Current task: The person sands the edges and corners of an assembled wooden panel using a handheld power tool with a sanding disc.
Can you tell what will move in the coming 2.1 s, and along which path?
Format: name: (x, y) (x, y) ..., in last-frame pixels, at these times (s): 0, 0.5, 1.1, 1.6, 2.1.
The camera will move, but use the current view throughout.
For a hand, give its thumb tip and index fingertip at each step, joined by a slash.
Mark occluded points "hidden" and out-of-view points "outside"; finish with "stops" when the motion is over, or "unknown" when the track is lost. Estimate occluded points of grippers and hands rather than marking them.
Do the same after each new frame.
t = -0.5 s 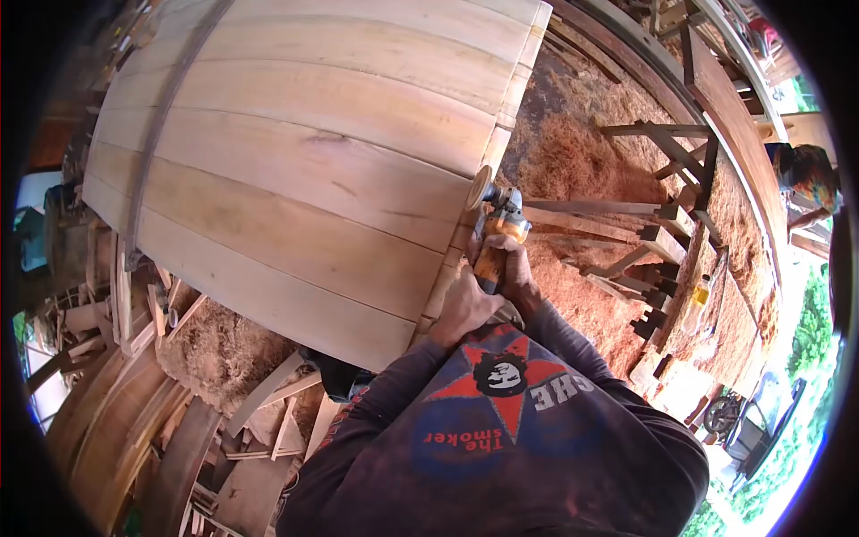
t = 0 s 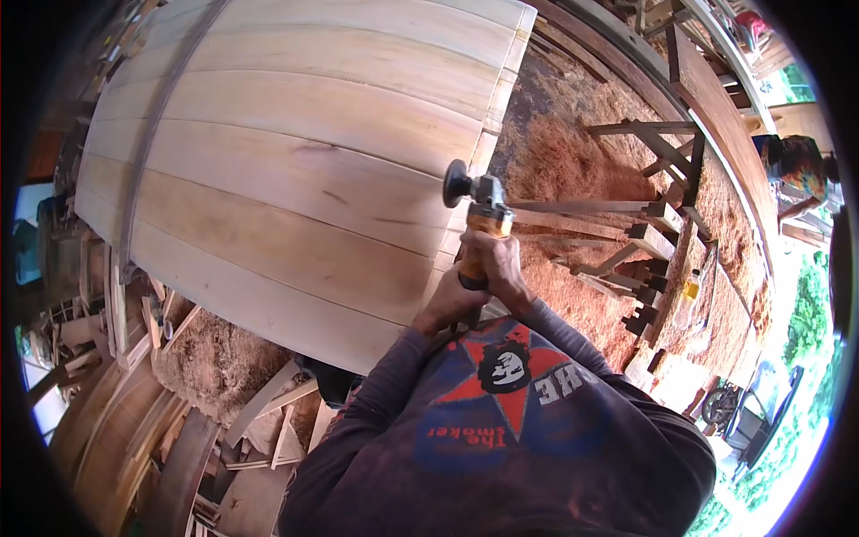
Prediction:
yellow angle grinder with sanding disc: (485, 223) (496, 230) (487, 223) (560, 244) (528, 266)
left hand: (489, 295)/(487, 274) (495, 300)/(467, 271) (487, 296)/(478, 273) (541, 317)/(511, 284) (535, 338)/(516, 316)
right hand: (470, 240)/(470, 241) (485, 244)/(476, 247) (472, 238)/(468, 241) (575, 265)/(545, 248) (527, 283)/(509, 274)

